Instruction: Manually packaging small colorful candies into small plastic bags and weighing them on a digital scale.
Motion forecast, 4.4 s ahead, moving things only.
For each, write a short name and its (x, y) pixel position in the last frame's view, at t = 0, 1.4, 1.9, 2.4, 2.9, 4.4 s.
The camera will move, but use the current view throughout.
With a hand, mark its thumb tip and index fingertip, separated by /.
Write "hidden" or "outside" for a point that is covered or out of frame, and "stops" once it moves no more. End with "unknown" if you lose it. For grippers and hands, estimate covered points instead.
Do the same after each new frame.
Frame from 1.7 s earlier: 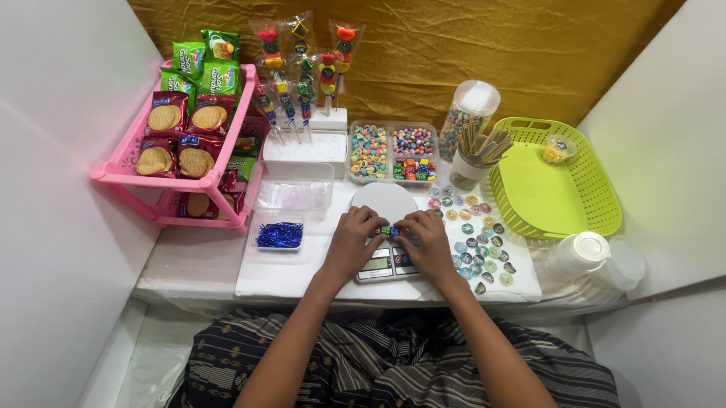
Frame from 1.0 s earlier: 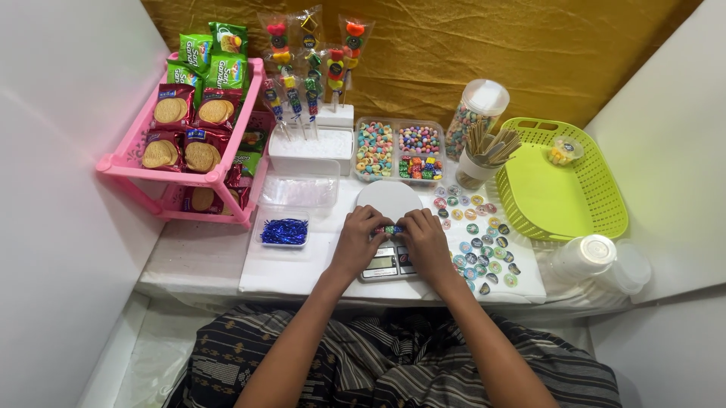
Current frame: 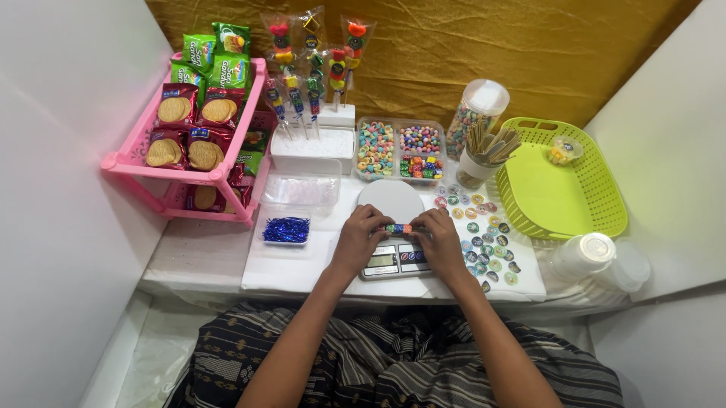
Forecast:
right hand: (409, 231)/(410, 226) (426, 229)/(426, 231) stops

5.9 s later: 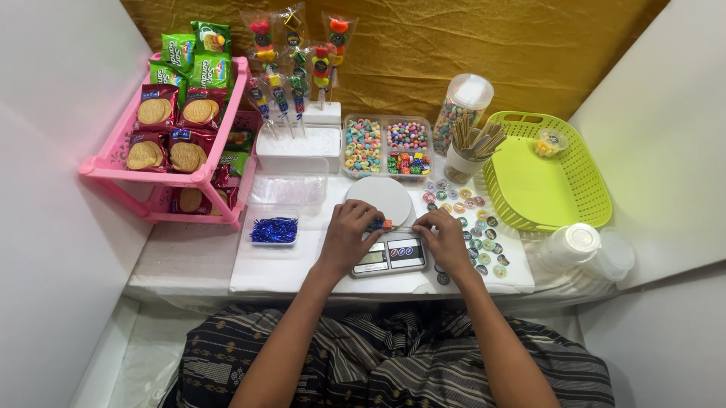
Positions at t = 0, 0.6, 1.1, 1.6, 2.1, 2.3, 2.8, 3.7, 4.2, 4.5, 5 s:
left hand: (383, 231)/(383, 219) (383, 229)/(381, 220) (388, 232)/(388, 221) (374, 233)/(376, 203) (360, 224)/(363, 214) (363, 223)/(365, 215) (366, 227)/(367, 214) (286, 182)/(289, 183) (291, 178)/(292, 179) (296, 187)/(294, 180) (291, 192)/(293, 192)
right hand: (414, 227)/(413, 228) (414, 226)/(413, 228) (411, 227)/(411, 228) (415, 224)/(416, 224) (420, 222)/(416, 221) (421, 222)/(416, 222) (422, 223)/(417, 223) (430, 214)/(430, 212) stops

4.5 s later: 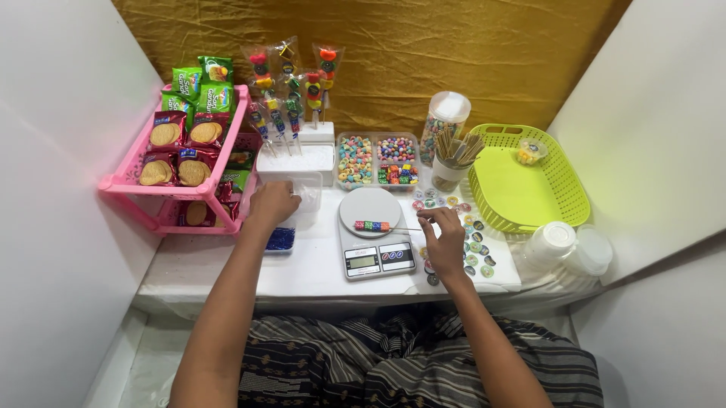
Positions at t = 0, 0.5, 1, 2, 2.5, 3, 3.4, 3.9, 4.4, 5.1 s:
small clear plastic bag: hidden hidden (299, 194) (301, 183) (378, 239) (378, 241) (375, 261) (368, 257) (357, 242) (344, 239)
left hand: (291, 199)/(290, 193) (287, 203)/(289, 204) (295, 203)/(290, 205) (313, 188)/(307, 179) (381, 245)/(381, 235) (379, 252)/(380, 236) (376, 249)/(370, 254) (370, 244)/(370, 238) (350, 229)/(356, 239) (318, 224)/(324, 247)
right hand: (419, 217)/(416, 216) (419, 217)/(415, 217) (417, 219)/(414, 219) (413, 218)/(410, 220) (390, 228)/(389, 230) (402, 222)/(395, 225) (389, 226)/(382, 219) (375, 254)/(376, 254) (368, 268)/(362, 253) (383, 236)/(368, 228)

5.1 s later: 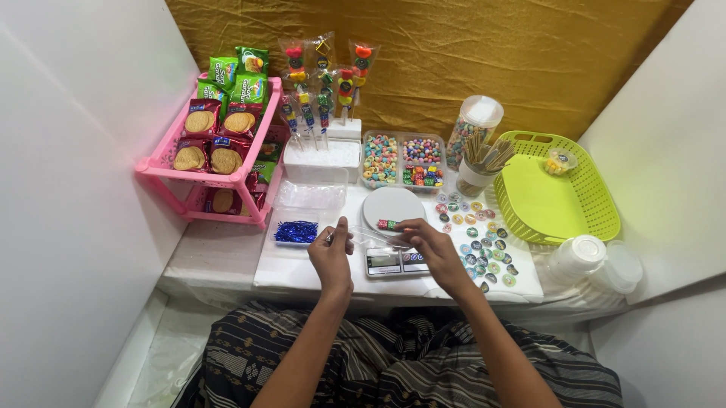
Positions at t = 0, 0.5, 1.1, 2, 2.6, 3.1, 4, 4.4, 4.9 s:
small clear plastic bag: (370, 236) (366, 239) (370, 232) (359, 223) (374, 229) (385, 217) (395, 236) stops
left hand: (344, 220)/(349, 243) (335, 221)/(345, 243) (342, 224)/(360, 202) (370, 232)/(372, 215) (356, 227)/(363, 208) (286, 213)/(302, 201) (368, 254)/(369, 227) stops
right hand: (410, 236)/(394, 227) (386, 268)/(387, 249) (375, 279)/(369, 239) (379, 268)/(375, 222) (391, 251)/(371, 237) (421, 237)/(402, 219) (437, 234)/(433, 224) (440, 236)/(436, 234) (444, 234)/(441, 230)

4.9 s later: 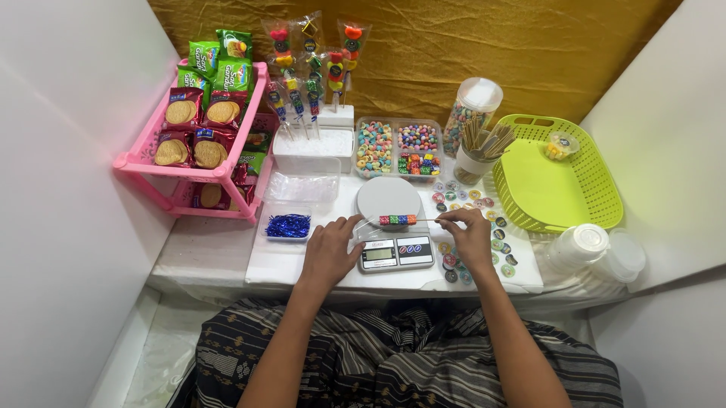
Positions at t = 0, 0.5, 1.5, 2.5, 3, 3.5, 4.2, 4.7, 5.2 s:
skewer of colorful cube candies: (403, 220) (396, 229) (408, 217) (399, 222) (401, 218) (395, 218) (394, 215) (389, 210) (390, 208)
small clear plastic bag: (387, 229) (388, 236) (395, 213) (397, 224) (398, 222) (396, 220) (400, 219) (396, 215) (395, 214)
left hand: (361, 244)/(359, 216) (368, 248)/(370, 220) (377, 237)/(372, 205) (363, 229)/(368, 216) (367, 229)/(370, 211) (367, 229)/(373, 210) (387, 235)/(388, 219) (386, 235)/(388, 220) (389, 238)/(395, 215)
right hand: (441, 223)/(438, 219) (433, 225)/(429, 221) (445, 223)/(443, 220) (438, 226)/(435, 222) (441, 224)/(437, 222) (433, 224)/(431, 219) (431, 207)/(422, 218) (429, 206)/(416, 201) (440, 212)/(432, 201)

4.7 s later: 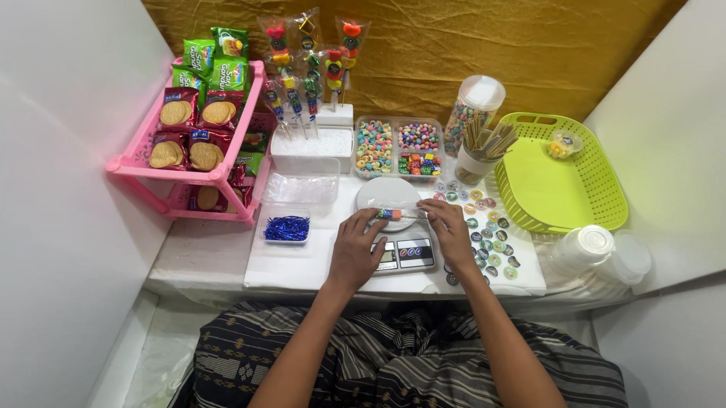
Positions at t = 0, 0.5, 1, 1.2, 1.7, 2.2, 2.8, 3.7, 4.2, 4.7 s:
left hand: (386, 238)/(388, 223) (389, 241)/(395, 218) (391, 246)/(399, 224) (391, 247)/(400, 221) (397, 253)/(409, 224) (400, 255)/(407, 222) (402, 256)/(407, 222) (403, 256)/(407, 223) (387, 241)/(395, 218) (390, 243)/(400, 218)
right hand: (430, 208)/(417, 203) (441, 214)/(433, 203) (434, 222)/(430, 219) (433, 221)/(430, 219) (432, 223)/(429, 222) (428, 223)/(429, 223) (427, 223)/(429, 223) (410, 233)/(405, 219) (412, 229)/(409, 230) (404, 236)/(402, 223)

